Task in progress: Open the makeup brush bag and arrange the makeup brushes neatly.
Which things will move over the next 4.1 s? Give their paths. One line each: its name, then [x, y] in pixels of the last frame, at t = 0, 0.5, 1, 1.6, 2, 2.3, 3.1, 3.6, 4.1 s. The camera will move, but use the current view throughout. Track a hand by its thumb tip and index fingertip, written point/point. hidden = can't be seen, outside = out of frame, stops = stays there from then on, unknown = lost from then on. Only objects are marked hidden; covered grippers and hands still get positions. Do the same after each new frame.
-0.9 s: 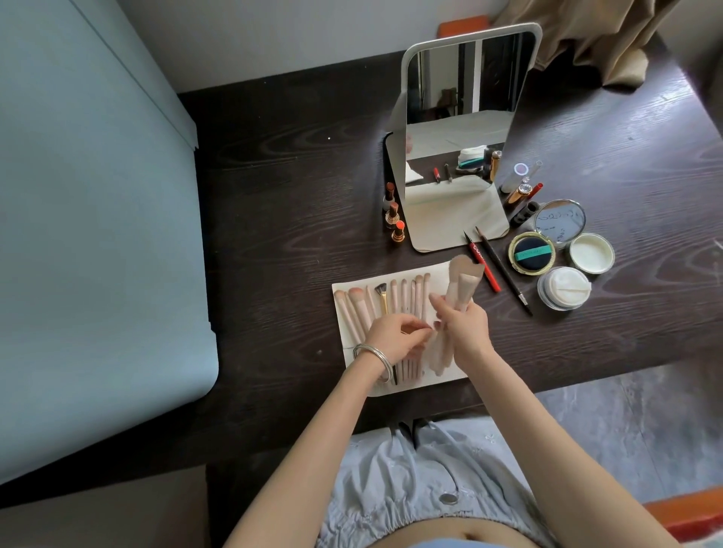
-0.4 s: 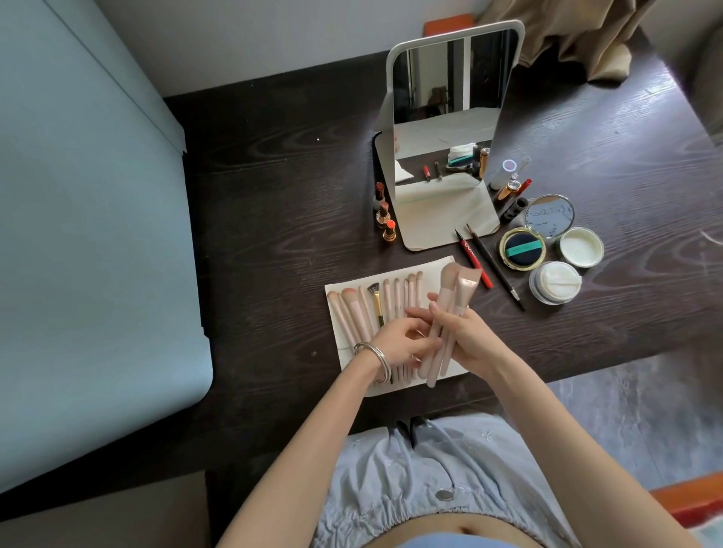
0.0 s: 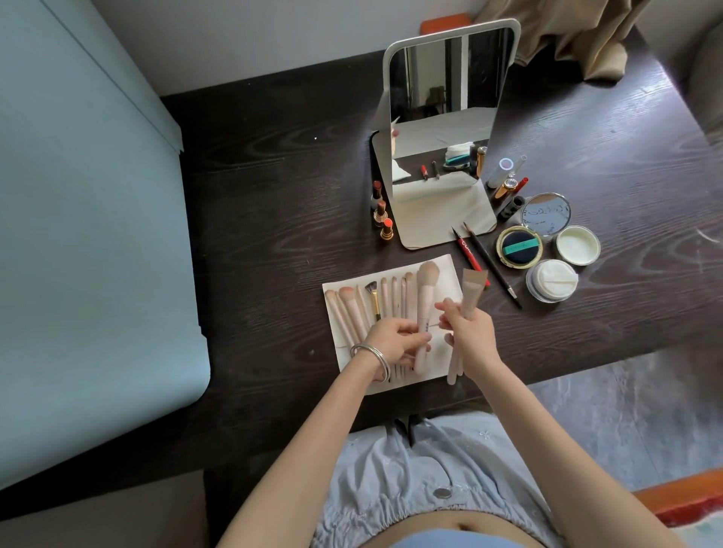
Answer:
slim pink brush with small rounded tip: hidden hidden hidden [453, 327] [442, 317] [443, 319] [437, 317] stops
left hand: [429, 335]/[430, 333] [415, 333]/[422, 327] [410, 328]/[421, 320] [446, 332]/[442, 332] [446, 333]/[441, 332] [436, 331]/[435, 327] [438, 328]/[444, 320] stops
right hand: [447, 300]/[436, 305] [425, 305]/[429, 319] [425, 307]/[427, 317] [438, 290]/[426, 294] [440, 301]/[438, 306] [444, 303]/[443, 311] [456, 300]/[453, 302] [447, 304]/[456, 300] [448, 311]/[457, 302]

